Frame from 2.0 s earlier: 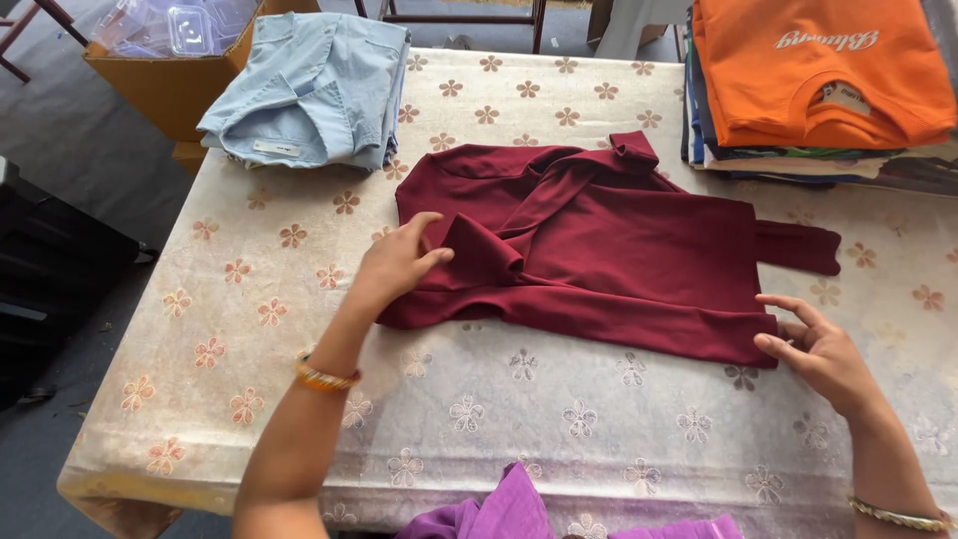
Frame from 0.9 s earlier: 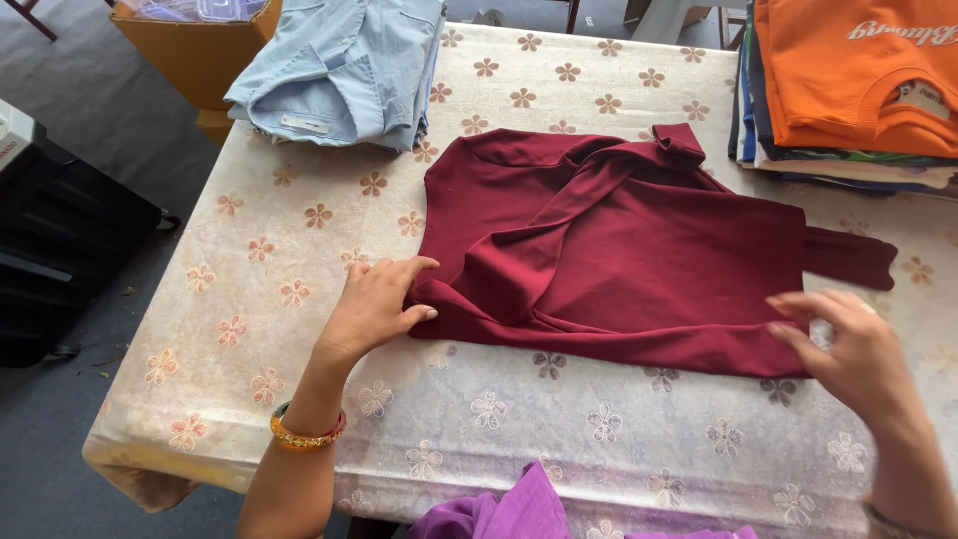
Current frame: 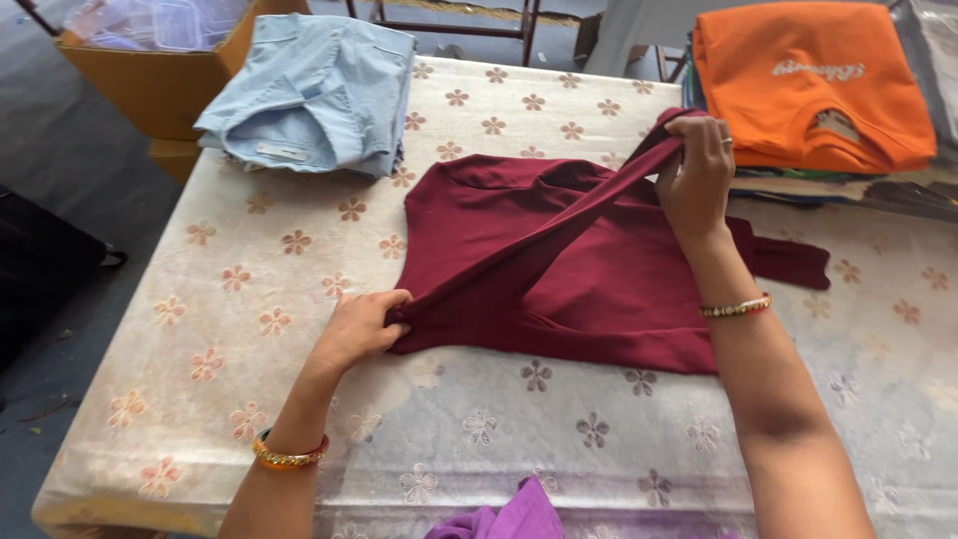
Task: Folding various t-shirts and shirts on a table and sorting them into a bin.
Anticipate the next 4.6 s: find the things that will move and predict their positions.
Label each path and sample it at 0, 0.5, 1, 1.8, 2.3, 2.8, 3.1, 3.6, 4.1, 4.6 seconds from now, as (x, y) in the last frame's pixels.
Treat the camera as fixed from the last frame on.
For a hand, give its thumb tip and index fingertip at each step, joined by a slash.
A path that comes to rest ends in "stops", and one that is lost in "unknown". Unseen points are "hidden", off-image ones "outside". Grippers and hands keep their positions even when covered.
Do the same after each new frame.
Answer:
left hand: (405, 327)/(409, 301) (391, 328)/(401, 312) (396, 330)/(405, 307) (417, 313)/(437, 292) (413, 316)/(422, 306) (421, 294)/(411, 298) (420, 293)/(411, 295) (418, 310)/(408, 303) (415, 325)/(416, 321) (431, 329)/(438, 335)
right hand: (686, 141)/(682, 129) (861, 191)/(854, 198) (852, 286)/(843, 290) (855, 323)/(851, 318) (882, 208)/(893, 207) (865, 122)/(860, 115) (839, 141)/(845, 139) (894, 264)/(901, 261) (849, 365)/(837, 354) (561, 295)/(559, 288)

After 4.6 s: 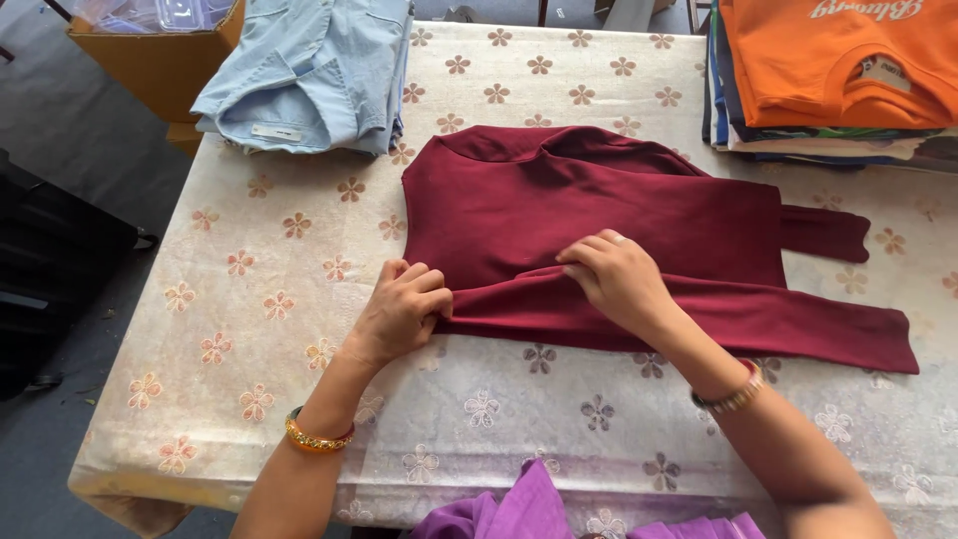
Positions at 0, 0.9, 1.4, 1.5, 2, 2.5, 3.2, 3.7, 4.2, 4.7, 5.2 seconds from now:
maroon long-sleeve shirt: (591, 234) (587, 225) (584, 240) (582, 239) (580, 242) (573, 242) (565, 242) (573, 244) (569, 245) (571, 243) (582, 241)
left hand: (435, 309)/(441, 315) (410, 302)/(417, 301) (408, 299)/(416, 296) (407, 298)/(415, 296) (401, 298)/(410, 296) (392, 307)/(403, 307) (663, 338)/(704, 319) (672, 273)/(665, 256) (684, 297)/(701, 264) (674, 305)/(683, 255) (575, 265)/(568, 220)
right hand: (567, 275)/(565, 267) (548, 269)/(541, 262) (679, 329)/(648, 300) (715, 326)/(687, 297) (786, 331)/(769, 321) (898, 351)/(876, 336) (869, 330)/(859, 321) (762, 319)/(729, 301) (817, 304)/(795, 277) (721, 311)/(720, 276) (761, 271)/(754, 240)

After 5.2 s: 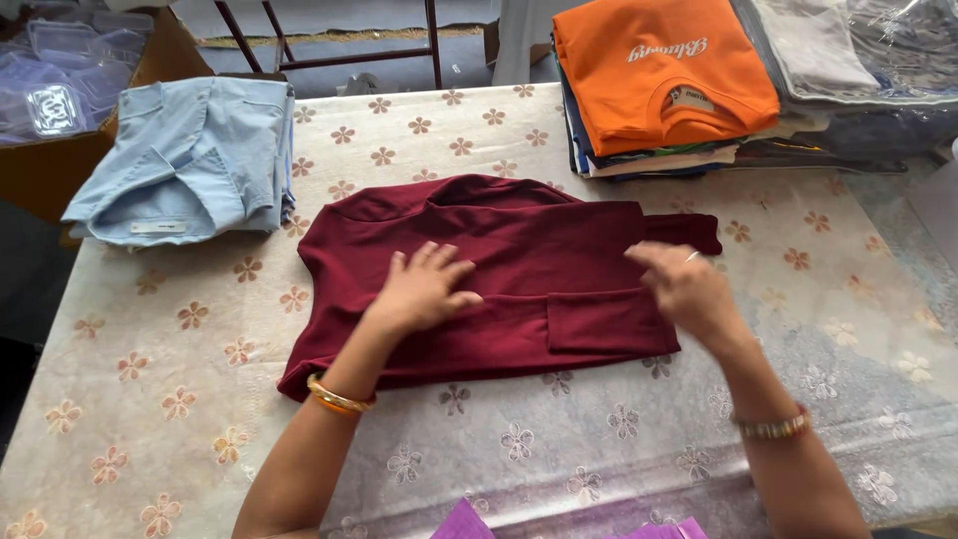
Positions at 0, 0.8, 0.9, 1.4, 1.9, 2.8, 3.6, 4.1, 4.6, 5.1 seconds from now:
maroon long-sleeve shirt: (486, 277) (465, 290) (466, 291) (479, 290) (485, 290) (489, 286) (491, 294) stops
left hand: (482, 300)/(472, 259) (386, 198)/(376, 181) (393, 206)/(375, 184) (378, 185)/(367, 190) (378, 212)/(361, 222) (443, 174)/(427, 171) (375, 230)/(374, 214) (369, 283)/(366, 267) (369, 278)/(363, 266) (362, 272)/(357, 264)
right hand: (644, 276)/(632, 251) (577, 30)/(579, 4) (550, 60)/(554, 23) (600, 263)/(579, 236) (614, 212)/(612, 197) (625, 219)/(611, 205) (653, 232)/(646, 227) (620, 245)/(602, 240) (502, 158)/(470, 132) (595, 136)/(608, 145)

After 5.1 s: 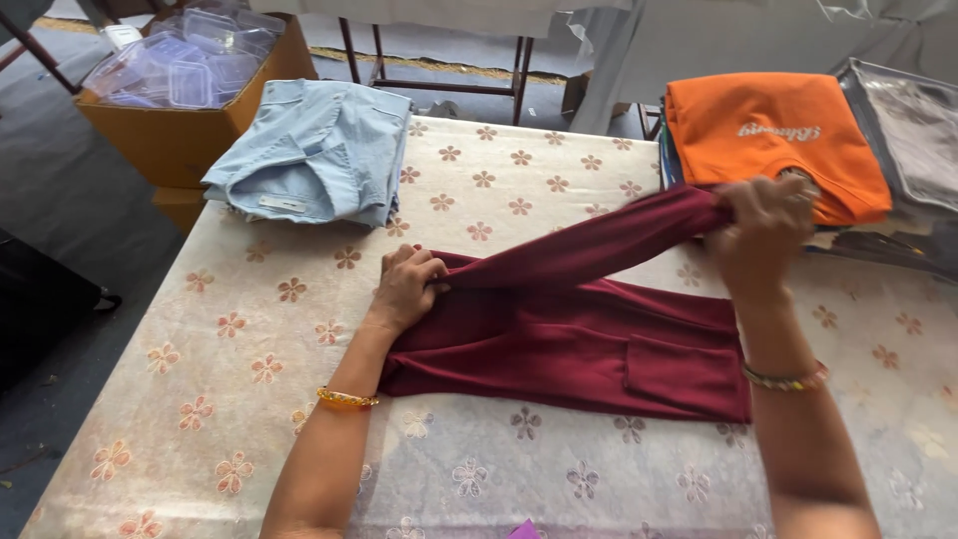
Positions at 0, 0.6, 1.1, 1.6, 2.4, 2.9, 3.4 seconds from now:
left hand: (445, 285)/(443, 276) (419, 284)/(439, 269) (404, 256)/(411, 248) (401, 263)/(429, 240) (444, 276)/(446, 274) (426, 279)/(441, 275) (419, 279)/(436, 281)
right hand: (708, 198)/(719, 209) (743, 392)/(731, 370) (699, 305)/(703, 282) (707, 305)/(714, 287) (630, 386)/(627, 373) (647, 323)/(632, 307) (733, 303)/(724, 305)

